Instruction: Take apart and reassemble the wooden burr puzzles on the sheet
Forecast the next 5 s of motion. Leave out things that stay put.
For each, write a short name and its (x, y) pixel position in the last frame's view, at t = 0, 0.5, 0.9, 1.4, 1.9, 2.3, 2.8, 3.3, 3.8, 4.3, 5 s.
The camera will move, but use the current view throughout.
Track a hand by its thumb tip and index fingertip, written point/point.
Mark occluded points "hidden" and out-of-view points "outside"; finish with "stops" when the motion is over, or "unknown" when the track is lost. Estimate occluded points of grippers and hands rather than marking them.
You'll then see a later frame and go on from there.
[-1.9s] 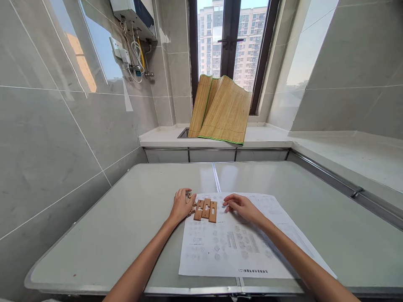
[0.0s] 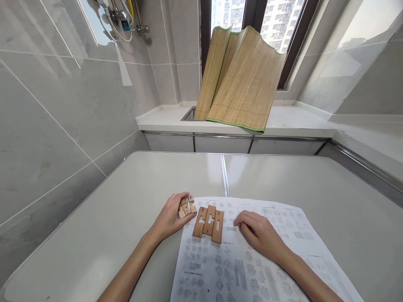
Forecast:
small pale notched wooden bar: (182, 210) (182, 209) (180, 207) (181, 208) (180, 208) (235, 234) (249, 211) (242, 212) (235, 227) (236, 233) (236, 233)
small pale notched wooden bar: (186, 206) (186, 206) (185, 205) (187, 205) (186, 204) (241, 226) (251, 212) (247, 214) (244, 224) (244, 220) (228, 214)
small pale notched wooden bar with dark mark: (192, 204) (192, 202) (192, 204) (193, 203) (192, 203) (250, 229) (258, 214) (254, 217) (251, 222) (253, 215) (252, 209)
left hand: (192, 213)/(191, 196) (193, 212)/(190, 196) (191, 212)/(185, 196) (193, 211)/(190, 194) (194, 210)/(191, 192) (247, 240)/(245, 209) (245, 241)/(236, 204) (226, 225)/(232, 205) (244, 246)/(236, 209) (247, 247)/(236, 208) (235, 221)/(226, 200)
right hand: (243, 223)/(236, 229) (244, 221)/(237, 229) (245, 222)/(238, 230) (244, 222)/(237, 230) (243, 223)/(236, 229) (249, 211)/(232, 210) (255, 200)/(243, 199) (251, 206)/(238, 201) (241, 219)/(233, 218) (244, 212)/(243, 226) (257, 202)/(243, 212)

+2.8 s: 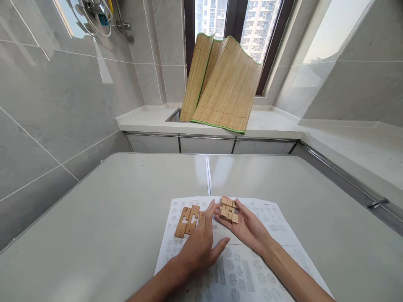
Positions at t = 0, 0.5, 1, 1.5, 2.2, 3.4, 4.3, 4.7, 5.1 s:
small pale notched wooden bar: (224, 209) (216, 209) (210, 224) (209, 230) stops
small pale notched wooden bar: (229, 211) (225, 214) (223, 224) (224, 220) (208, 215) (215, 218) (213, 227) (213, 228) (220, 225)
small pale notched wooden bar with dark mark: (235, 212) (232, 216) (230, 221) (231, 214) (231, 208) (223, 217) (218, 229) (217, 230) (220, 218)
left hand: (225, 241)/(217, 204) (207, 225)/(213, 205) (224, 245)/(217, 209) (227, 246)/(216, 208) (214, 220)/(208, 200) (213, 214)/(222, 228) (210, 214)/(217, 217) (214, 217)/(221, 219) (220, 222)/(221, 213)
right hand: (234, 199)/(224, 199) (230, 205)/(219, 201) (221, 218)/(214, 218) (224, 211)/(223, 226) (235, 201)/(223, 211) (227, 216)/(220, 217) (223, 228)/(220, 225) (221, 233)/(217, 226) (225, 222)/(225, 219)

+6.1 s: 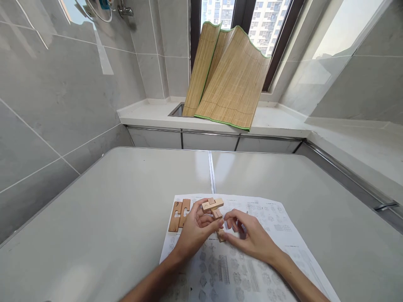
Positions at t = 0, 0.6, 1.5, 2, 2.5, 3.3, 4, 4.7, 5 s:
flat brown wooden plate with side notch: (175, 216) (175, 216) (175, 216) (175, 216) (175, 216) (175, 216) (187, 239) (192, 242) (192, 246)
flat brown wooden plate with C-shaped cutout: (184, 212) (184, 212) (184, 212) (184, 212) (184, 212) (191, 219) (199, 228) (202, 230) (202, 231)
flat brown wooden plate with closed oval slot: (195, 212) (195, 212) (195, 212) (195, 212) (195, 212) (202, 222) (209, 230) (213, 231) (213, 231)
small pale notched wooden bar: (220, 236) (231, 216) (229, 222) (227, 224) (224, 223) (240, 208) (262, 199) (262, 203) (262, 203)
small pale notched wooden bar: (215, 209) (215, 210) (222, 228) (221, 230) (224, 228) (240, 209) (263, 199) stops
small pale notched wooden bar with dark mark: (213, 205) (213, 205) (220, 221) (220, 222) (221, 221) (238, 207) (261, 198) (264, 202) (264, 202)
left hand: (222, 220)/(211, 202) (222, 222)/(210, 199) (221, 233)/(223, 215) (219, 234)/(225, 217) (223, 237)/(224, 217) (216, 224)/(212, 200) (199, 205)/(209, 205) (200, 210)/(198, 217) (202, 212)/(200, 218)
right hand: (223, 233)/(227, 227) (231, 216)/(232, 216) (229, 226)/(234, 228) (229, 231)/(236, 234) (233, 217)/(229, 216) (246, 200)/(249, 216) (270, 194)/(271, 199) (220, 242)/(216, 215) (217, 245)/(213, 215)

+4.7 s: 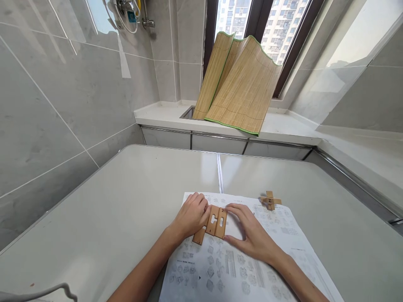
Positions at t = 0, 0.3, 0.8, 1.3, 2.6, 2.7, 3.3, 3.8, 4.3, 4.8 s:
flat brown wooden plate with side notch: (200, 234) (199, 238) (200, 245) (196, 227) (221, 214) (221, 212) (221, 215) (221, 216) (222, 220) (223, 220)
flat brown wooden plate with closed oval slot: (221, 223) (222, 224) (223, 222) (224, 221) (237, 207) (236, 211) (234, 213) (234, 217) (233, 220) (232, 220)
left hand: (209, 206)/(206, 212) (211, 207)/(207, 213) (215, 218)/(207, 221) (201, 201)/(200, 207) (223, 206)/(219, 219) (223, 206)/(221, 219) (222, 209)/(217, 220) (223, 212)/(214, 221) (224, 214)/(213, 222) (224, 208)/(215, 222)
right hand: (227, 236)/(224, 211) (223, 238)/(221, 210) (226, 235)/(225, 209) (226, 234)/(225, 208) (250, 212)/(231, 198) (247, 217)/(229, 200) (239, 229)/(232, 201) (240, 235)/(232, 203) (238, 240)/(230, 206) (237, 240)/(230, 205)

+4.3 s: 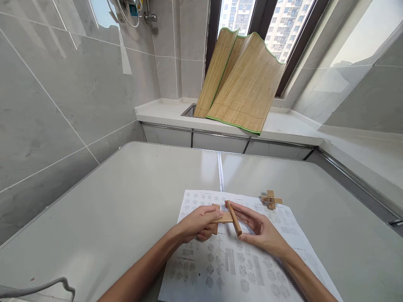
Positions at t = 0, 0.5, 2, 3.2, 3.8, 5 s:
flat brown wooden plate with side notch: (223, 218) (224, 218) (228, 220) (217, 196) (226, 212) (228, 215)
flat brown wooden plate with C-shaped cutout: (214, 226) (214, 226) (214, 226) (220, 220) (244, 207) (230, 219)
flat brown wooden plate with closed oval slot: (234, 218) (232, 218) (228, 222) (220, 194) (230, 212) (230, 213)
left hand: (225, 213)/(214, 220) (224, 206)/(215, 220) (226, 207)/(219, 222) (218, 200)/(221, 199) (223, 212)/(226, 217) (222, 222)/(226, 209)
right hand: (239, 238)/(231, 204) (237, 238)/(231, 204) (232, 241)/(225, 207) (222, 232)/(223, 216) (246, 219)/(249, 198) (235, 232)/(228, 211)

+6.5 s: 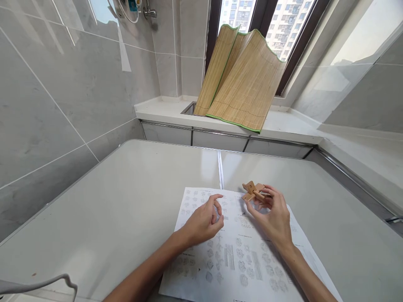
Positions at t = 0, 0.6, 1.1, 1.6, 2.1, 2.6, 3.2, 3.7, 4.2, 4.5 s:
left hand: (222, 220)/(225, 200) (215, 206)/(219, 197) (196, 188)/(198, 187) (196, 188)/(199, 190) (197, 188)/(199, 190) (197, 188)/(199, 192) (198, 189)/(199, 194) (200, 197)/(203, 200) stops
right hand: (248, 201)/(261, 190) (252, 200)/(262, 195) (232, 221)/(233, 225) (231, 218)/(231, 221) stops

